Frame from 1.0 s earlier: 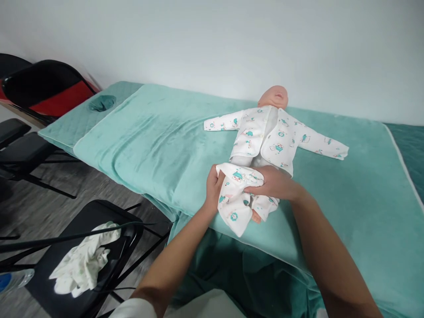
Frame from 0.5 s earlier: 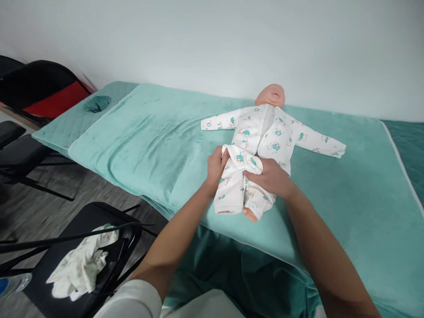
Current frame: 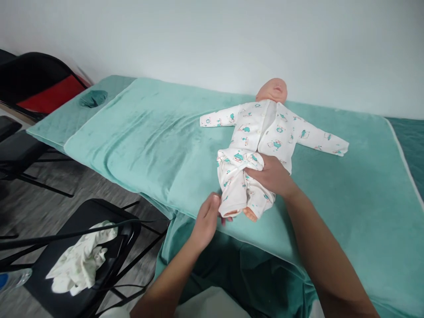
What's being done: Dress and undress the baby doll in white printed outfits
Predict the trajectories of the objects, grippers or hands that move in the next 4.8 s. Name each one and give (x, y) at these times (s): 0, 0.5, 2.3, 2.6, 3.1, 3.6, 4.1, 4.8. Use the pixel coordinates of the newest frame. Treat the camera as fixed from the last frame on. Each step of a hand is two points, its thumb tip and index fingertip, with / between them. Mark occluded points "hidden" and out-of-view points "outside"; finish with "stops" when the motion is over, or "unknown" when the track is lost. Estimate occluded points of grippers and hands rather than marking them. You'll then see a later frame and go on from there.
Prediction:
white printed baby pants: (242, 181) (243, 180) (247, 185) (247, 185) (247, 185) (247, 185) (247, 185) (244, 192)
white printed baby shirt: (265, 131) (265, 131) (262, 137) (262, 139) (261, 138) (262, 139) (264, 133) (264, 133)
left hand: (218, 193)/(224, 208) (226, 185)/(225, 198) (200, 131)/(201, 136) (203, 140)/(203, 138) (222, 150)/(226, 150) (227, 151)/(226, 158) (228, 163)/(228, 160) (227, 174)/(226, 175)
right hand: (246, 167)/(241, 162) (246, 168)/(243, 163) (337, 164)/(347, 156) (321, 179)/(318, 171) (305, 175)/(301, 169) (305, 173)/(302, 179) (290, 176)/(289, 176) (267, 187)/(274, 186)

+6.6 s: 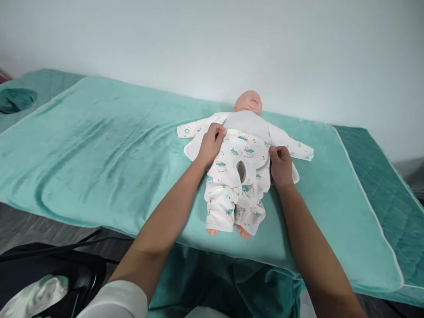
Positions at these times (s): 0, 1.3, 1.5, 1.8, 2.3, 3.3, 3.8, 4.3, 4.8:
left hand: (224, 131)/(223, 132) (226, 149)/(222, 142) (228, 148)/(223, 142) (230, 148)/(224, 144) (229, 146)/(223, 146) (229, 145)/(222, 147) (229, 146)/(222, 145) (229, 154)/(222, 136) (224, 147)/(224, 134)
right hand: (271, 147)/(271, 154) (258, 157)/(261, 155) (257, 155)/(260, 150) (257, 156)/(261, 149) (257, 158)/(260, 145) (258, 156)/(260, 145) (260, 154)/(261, 148) (263, 153)/(267, 150) (269, 152)/(272, 149)

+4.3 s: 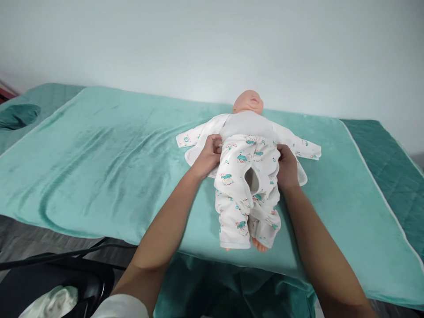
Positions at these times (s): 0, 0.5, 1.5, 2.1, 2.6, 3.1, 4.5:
white printed baby pants: (247, 189) (247, 189) (247, 192) (247, 186) (246, 182) (247, 174) (247, 171)
left hand: (230, 158)/(222, 139) (224, 151)/(223, 138) (231, 146)/(228, 144) (229, 127)/(225, 127) (235, 125)/(231, 129) (230, 116)/(228, 117) (222, 146)/(227, 141)
right hand: (266, 155)/(270, 151) (272, 154)/(276, 150) (274, 150)/(276, 146) (258, 132)/(267, 136) (258, 126)/(263, 130) (259, 117)/(263, 121) unknown

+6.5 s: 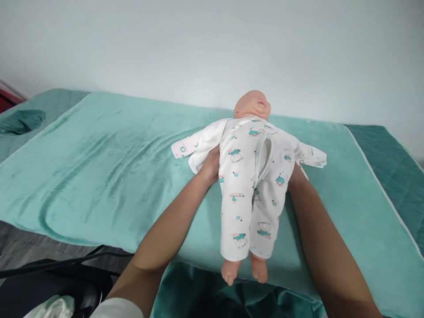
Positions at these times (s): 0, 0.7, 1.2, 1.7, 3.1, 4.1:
white printed baby pants: (254, 185) (247, 185) (247, 179) (245, 176) (247, 193) (247, 184)
right hand: (271, 148)/(264, 149) (266, 153)/(264, 155) (267, 150)/(265, 144) (265, 155)/(264, 143) (235, 267)/(228, 265) (276, 262)/(272, 260)

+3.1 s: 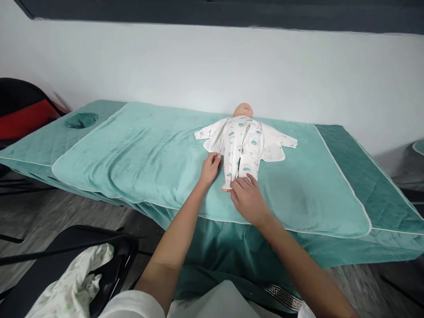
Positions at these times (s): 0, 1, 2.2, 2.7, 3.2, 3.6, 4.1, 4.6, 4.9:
left hand: (220, 156)/(221, 159) (220, 161)/(224, 155) (232, 152)/(233, 143) (223, 155)/(222, 160) (217, 155)/(219, 158) (209, 144)/(202, 143) (204, 141)/(203, 144) (245, 146)/(245, 149) (237, 115)/(238, 118)
right hand: (234, 189)/(230, 190) (258, 186)/(256, 187) (246, 160)/(244, 157) (252, 160)/(251, 159) (271, 165)/(266, 164) (277, 152)/(282, 157) (243, 145)/(247, 152) (244, 120)/(249, 125) (248, 120)/(249, 124)

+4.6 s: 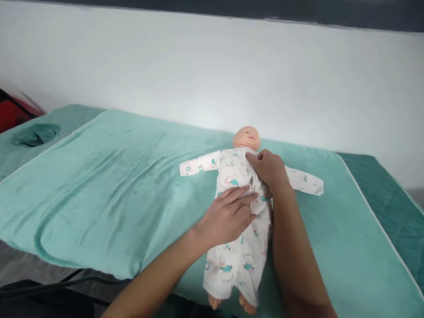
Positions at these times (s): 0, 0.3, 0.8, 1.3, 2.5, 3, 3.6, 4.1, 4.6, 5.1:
left hand: (254, 215)/(252, 219) (241, 151)/(243, 154) (250, 145)/(251, 147) (252, 147)/(250, 149) (254, 151)/(251, 150) (246, 153)/(252, 152) (246, 152)/(252, 155) (242, 161)/(246, 161) (246, 168)/(244, 170) (252, 166)/(249, 169)
right hand: (251, 154)/(258, 162) (257, 154)/(258, 160) (259, 150)/(256, 151) (254, 150)/(250, 150) (247, 159)/(249, 153) (247, 158)/(249, 153) (256, 151)/(262, 168) (253, 171)/(253, 162) (251, 173)/(253, 176) (258, 168)/(257, 170)

